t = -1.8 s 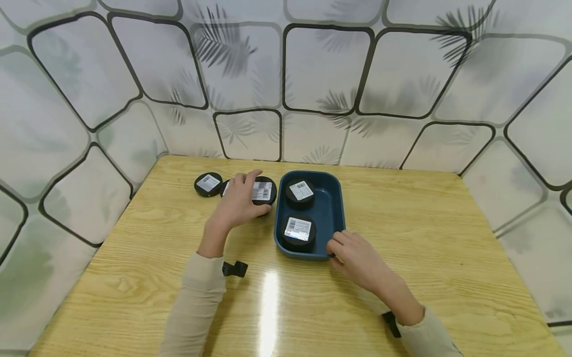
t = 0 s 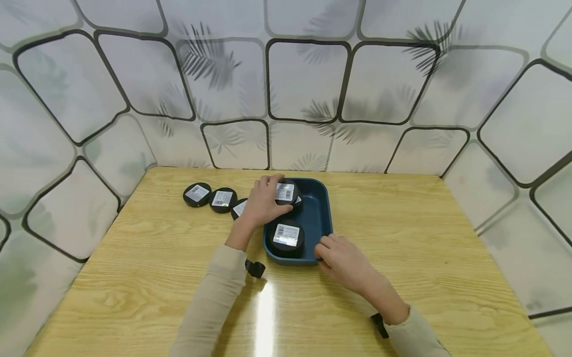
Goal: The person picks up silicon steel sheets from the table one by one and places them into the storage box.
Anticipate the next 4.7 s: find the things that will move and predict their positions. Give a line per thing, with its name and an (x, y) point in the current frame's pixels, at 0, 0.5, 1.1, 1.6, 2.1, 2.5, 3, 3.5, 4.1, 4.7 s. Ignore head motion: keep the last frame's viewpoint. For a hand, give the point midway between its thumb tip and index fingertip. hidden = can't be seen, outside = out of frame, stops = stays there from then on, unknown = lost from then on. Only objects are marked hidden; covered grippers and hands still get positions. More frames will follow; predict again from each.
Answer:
left hand: (288, 190) (291, 191) (292, 191) (291, 190) (292, 191) (292, 191) (289, 192) (281, 189) (263, 190) (249, 192)

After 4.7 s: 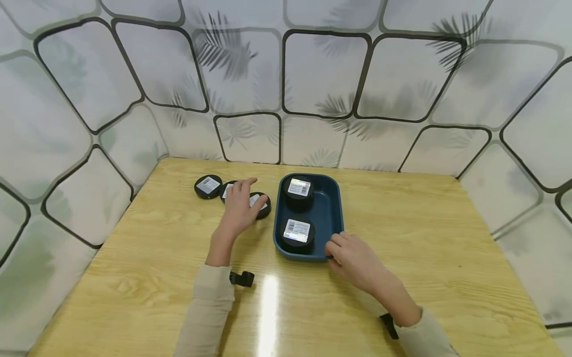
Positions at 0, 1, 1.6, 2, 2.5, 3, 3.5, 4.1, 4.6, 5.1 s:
left hand: (261, 187) (245, 186) (244, 185) (244, 185) (254, 193) (258, 202) (259, 204) stops

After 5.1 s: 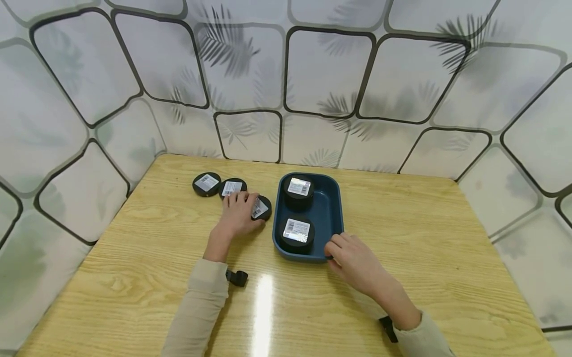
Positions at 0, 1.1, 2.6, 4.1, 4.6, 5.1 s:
black round disc with white label: (257, 208) (257, 210) (262, 201) (294, 201) (308, 202) (321, 205)
left hand: (261, 207) (260, 209) (265, 199) (296, 201) (312, 201) (325, 204)

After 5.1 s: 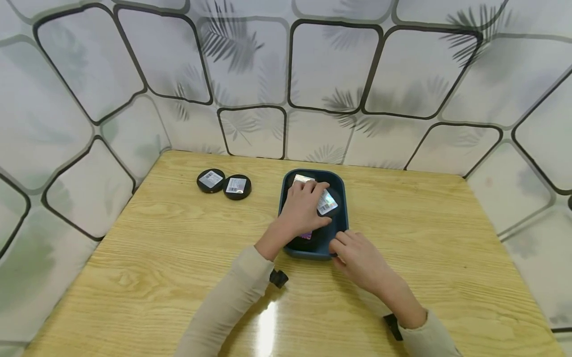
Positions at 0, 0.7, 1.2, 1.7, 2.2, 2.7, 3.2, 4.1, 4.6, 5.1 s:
black round disc with white label: (325, 202) (328, 211) (329, 216) (329, 219) (329, 220) (327, 217) (323, 218) stops
left hand: (329, 202) (332, 210) (332, 213) (331, 218) (329, 217) (331, 215) (322, 217) (296, 211) (270, 203) (264, 203)

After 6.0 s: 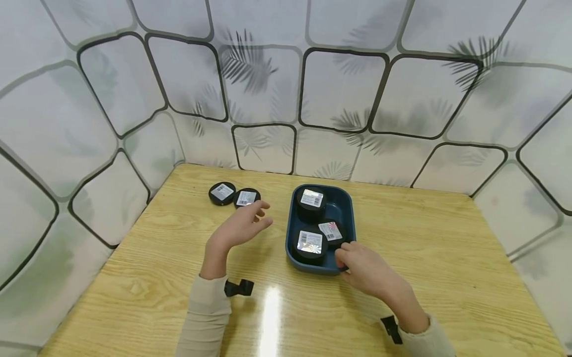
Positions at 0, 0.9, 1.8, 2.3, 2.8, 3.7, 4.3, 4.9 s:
left hand: (272, 214) (268, 209) (257, 199) (252, 198) (248, 198) (250, 199) stops

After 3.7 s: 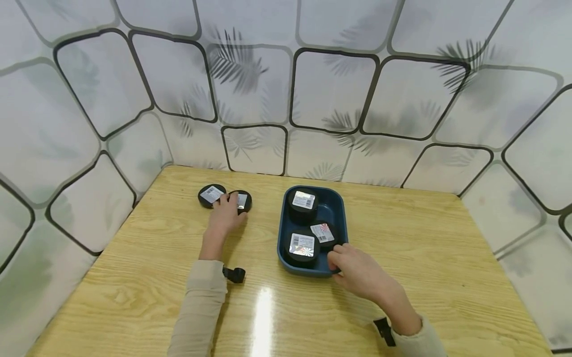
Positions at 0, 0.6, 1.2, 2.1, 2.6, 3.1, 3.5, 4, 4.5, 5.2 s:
black round disc with white label: (239, 201) (243, 202) (243, 202) (242, 206) (242, 211) (240, 216) (240, 215) (240, 216) (239, 213) (241, 208)
left hand: (241, 202) (242, 202) (245, 200) (244, 204) (243, 208) (240, 215) (242, 213) (243, 213) (243, 209) (243, 206)

